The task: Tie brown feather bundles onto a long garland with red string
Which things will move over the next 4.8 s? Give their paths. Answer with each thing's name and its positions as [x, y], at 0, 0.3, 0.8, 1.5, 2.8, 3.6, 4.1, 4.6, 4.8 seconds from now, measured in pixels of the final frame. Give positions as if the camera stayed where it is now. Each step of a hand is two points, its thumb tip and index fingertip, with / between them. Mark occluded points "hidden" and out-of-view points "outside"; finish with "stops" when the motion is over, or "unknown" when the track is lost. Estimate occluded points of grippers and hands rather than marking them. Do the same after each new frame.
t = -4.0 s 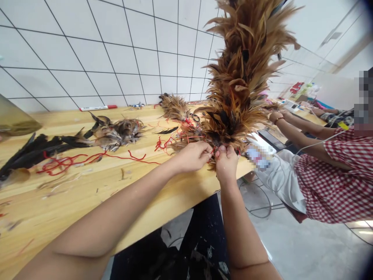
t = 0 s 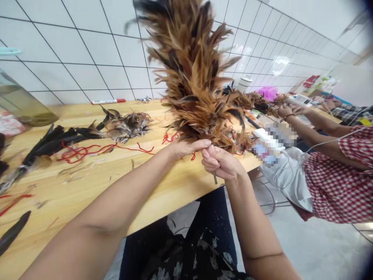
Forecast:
long brown feather garland: [189, 70] [217, 64] [214, 69] [186, 80] [189, 70] [204, 71] [206, 62] [199, 64] [197, 71]
left hand: [212, 140]/[207, 147] [214, 134]/[207, 142] [213, 136]/[206, 143] [202, 130]/[201, 135] [209, 135]/[208, 139] [211, 137]/[204, 143] [212, 134]/[206, 142] [211, 135]/[212, 137] [211, 137]/[211, 144]
right hand: [209, 146]/[209, 158] [213, 134]/[212, 146] [207, 133]/[206, 140] [196, 146]/[194, 144] [203, 141]/[201, 144] [209, 139]/[209, 143] [206, 138]/[206, 139] unknown

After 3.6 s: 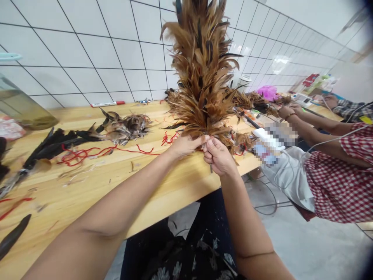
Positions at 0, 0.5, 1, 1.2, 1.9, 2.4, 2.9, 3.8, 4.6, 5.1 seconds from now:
long brown feather garland: [201, 72] [203, 63] [196, 65] [195, 72] [204, 76] [215, 95] [217, 86] [198, 87] [229, 83] [217, 87]
left hand: [210, 138]/[203, 143] [210, 135]/[205, 143] [209, 135]/[211, 138] [210, 137]/[210, 145] [209, 137]/[205, 146] [203, 140]/[204, 144] [210, 145]/[207, 146] [190, 121]/[201, 114] [186, 146]/[189, 146] [182, 144]/[183, 144]

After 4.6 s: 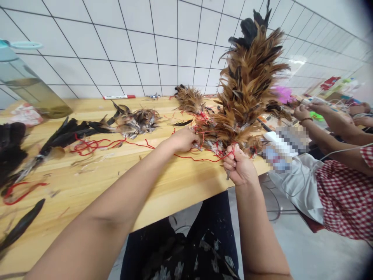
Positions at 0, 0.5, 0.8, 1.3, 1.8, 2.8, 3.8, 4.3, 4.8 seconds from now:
long brown feather garland: [248, 82] [233, 85] [229, 88] [206, 79] [206, 81] [212, 73] [243, 69] [205, 61] [190, 67]
long red string: [141, 145] [138, 146] [131, 144] [135, 146] [139, 146] stops
left hand: [194, 145]/[197, 145] [190, 142]/[191, 142] [179, 116]/[180, 114] [211, 146]/[215, 146] [210, 144]/[212, 145] [210, 138]/[214, 134] [221, 144]/[219, 149] [232, 144]/[229, 150] [232, 142]/[219, 150]
right hand: [233, 141]/[231, 151] [223, 140]/[222, 151] [220, 140]/[219, 151] [209, 145]/[214, 150] [209, 150]/[209, 153] [216, 143]/[216, 156] [232, 138]/[227, 146] [232, 143]/[227, 146] [226, 141]/[223, 145]

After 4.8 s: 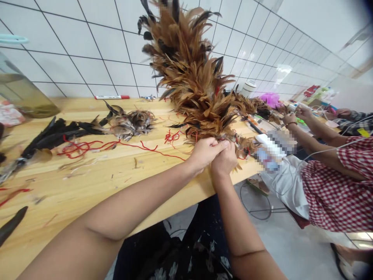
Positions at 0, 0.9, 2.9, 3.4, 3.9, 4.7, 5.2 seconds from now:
long brown feather garland: [188, 72] [178, 79] [209, 83] [212, 74] [176, 77] [212, 78] [223, 77]
long red string: [136, 146] [137, 146] hidden [139, 147] stops
right hand: [222, 143]/[218, 146] [216, 141]/[215, 146] [218, 158]/[214, 169] [220, 139]/[216, 150] [213, 139]/[210, 143] [222, 149]/[211, 157] [214, 141]/[216, 153]

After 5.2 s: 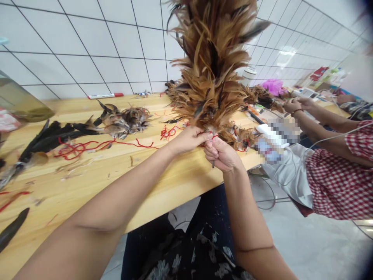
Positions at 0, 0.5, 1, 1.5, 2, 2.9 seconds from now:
long brown feather garland: [213, 62] [220, 65] [238, 74] [251, 71] [235, 73] [192, 80]
long red string: [132, 145] [132, 144] [134, 144] [139, 142] [137, 143] [133, 144]
left hand: [214, 136]/[208, 145] [207, 134]/[208, 138] [208, 139]/[208, 142] [197, 130]/[201, 131] [197, 125]/[198, 125] [204, 140]/[207, 142]
right hand: [208, 134]/[211, 146] [211, 128]/[212, 138] [215, 133]/[216, 135] [230, 132]/[229, 140] [221, 139]/[219, 146] [202, 144]/[204, 147]

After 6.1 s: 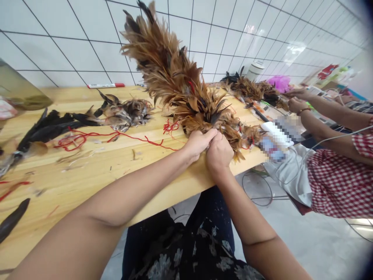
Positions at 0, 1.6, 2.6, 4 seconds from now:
long brown feather garland: [170, 74] [159, 72] [192, 52] [164, 51]
left hand: [217, 130]/[217, 137] [226, 124]/[225, 133] [227, 137]/[221, 141] [220, 124]/[216, 135]
right hand: [214, 136]/[212, 140] [220, 131]/[218, 134] [225, 140]/[215, 147] [216, 127]/[215, 130]

